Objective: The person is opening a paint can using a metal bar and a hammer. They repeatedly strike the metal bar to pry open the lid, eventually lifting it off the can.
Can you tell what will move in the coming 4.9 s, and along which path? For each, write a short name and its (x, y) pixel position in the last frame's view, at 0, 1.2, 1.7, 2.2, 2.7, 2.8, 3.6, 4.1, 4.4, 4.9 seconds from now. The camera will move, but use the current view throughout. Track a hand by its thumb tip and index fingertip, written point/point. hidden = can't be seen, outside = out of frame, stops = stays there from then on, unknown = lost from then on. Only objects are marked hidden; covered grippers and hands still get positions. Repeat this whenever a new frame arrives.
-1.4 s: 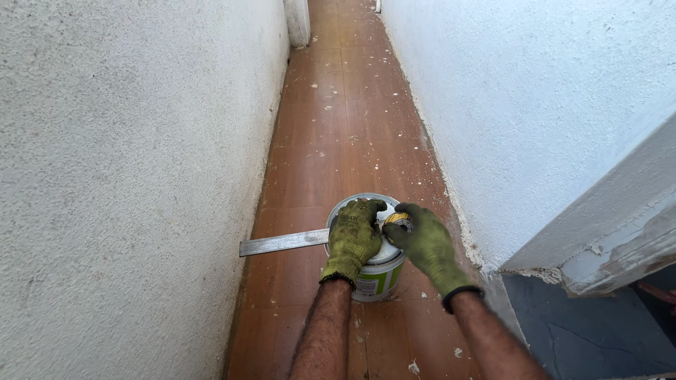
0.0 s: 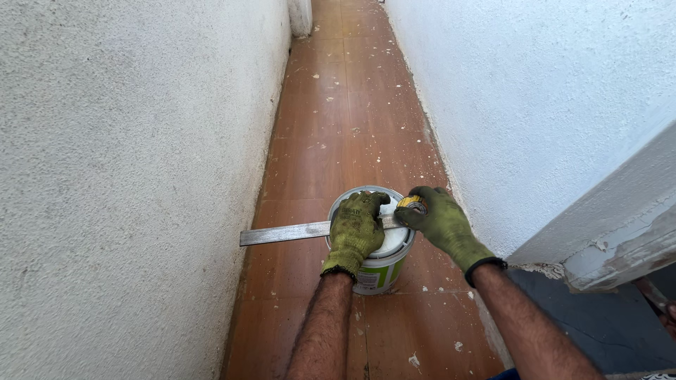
yellow and orange sanding disc: (410, 207) (406, 217) (407, 220) (402, 210) (403, 209) (402, 212) (398, 204) (400, 207) (402, 216) (401, 219)
left hand: (376, 219)/(385, 202) (395, 230)/(383, 216) (392, 231)/(381, 217) (384, 224)/(382, 216) (380, 220)/(384, 214) (380, 221)/(385, 215) (384, 224)/(386, 217) (386, 228)/(386, 220) stops
right hand: (399, 214)/(414, 195) (393, 219)/(410, 207) (393, 215)/(410, 207) (392, 206)/(406, 199) (394, 192)/(411, 194) (396, 197)/(412, 200) (390, 188)/(405, 192) (394, 192)/(409, 196) (398, 199)/(411, 204) (397, 199)/(409, 203)

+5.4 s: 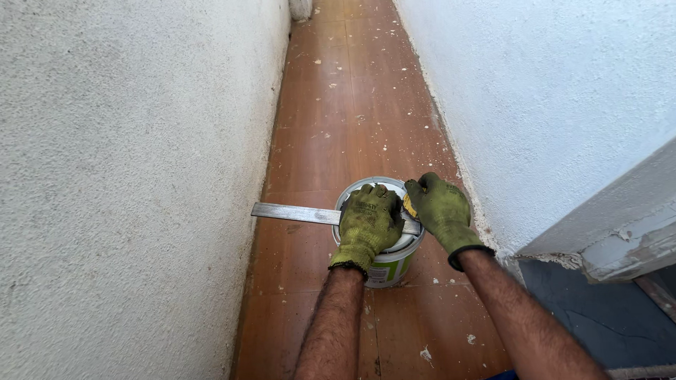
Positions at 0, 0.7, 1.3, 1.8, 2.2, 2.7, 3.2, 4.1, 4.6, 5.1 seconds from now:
yellow and orange sanding disc: (412, 204) (415, 210) (421, 207) (426, 195) (415, 208) (420, 201) (421, 207) (416, 211) (440, 193) (403, 209)
left hand: (398, 217)/(391, 210) (366, 173)/(365, 154) (374, 222)/(377, 195) (384, 213)/(388, 199) (389, 219)/(386, 202) (392, 224)/(386, 205) (394, 224)/(385, 203) stops
right hand: (410, 182)/(422, 189) (405, 208)/(417, 193) (409, 208)/(416, 191) (425, 189)/(430, 178) (417, 200)/(421, 192) (419, 196)/(424, 187) (417, 196)/(424, 189) (425, 201)/(427, 197) (443, 183)/(448, 172) (409, 214)/(396, 192)

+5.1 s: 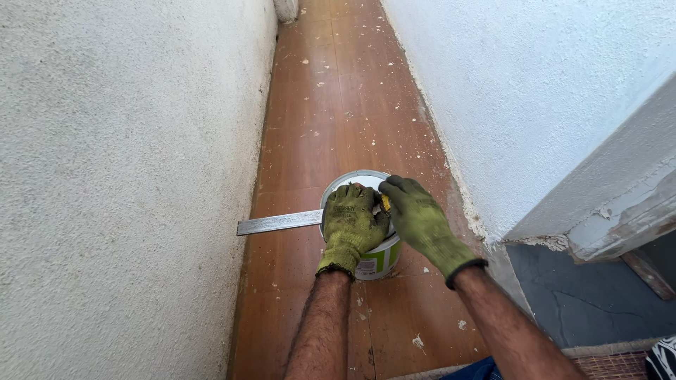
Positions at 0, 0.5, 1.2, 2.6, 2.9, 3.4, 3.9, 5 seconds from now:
yellow and orange sanding disc: (389, 202) (393, 208) (419, 220) hidden (367, 218) (349, 222) (354, 221) (324, 230)
left hand: (385, 216)/(375, 201) (386, 216)/(374, 202) (381, 219)/(377, 204) (256, 220)/(256, 220) (253, 218)/(252, 219) (254, 218)/(252, 220) (258, 219)/(255, 221) (259, 224)/(255, 224)
right hand: (396, 207)/(381, 186) (394, 224)/(388, 192) (412, 223)/(412, 199) (356, 223)/(358, 201) (350, 227)/(357, 204) (328, 231)/(333, 210) (338, 226)/(344, 208) (309, 230)/(320, 211)

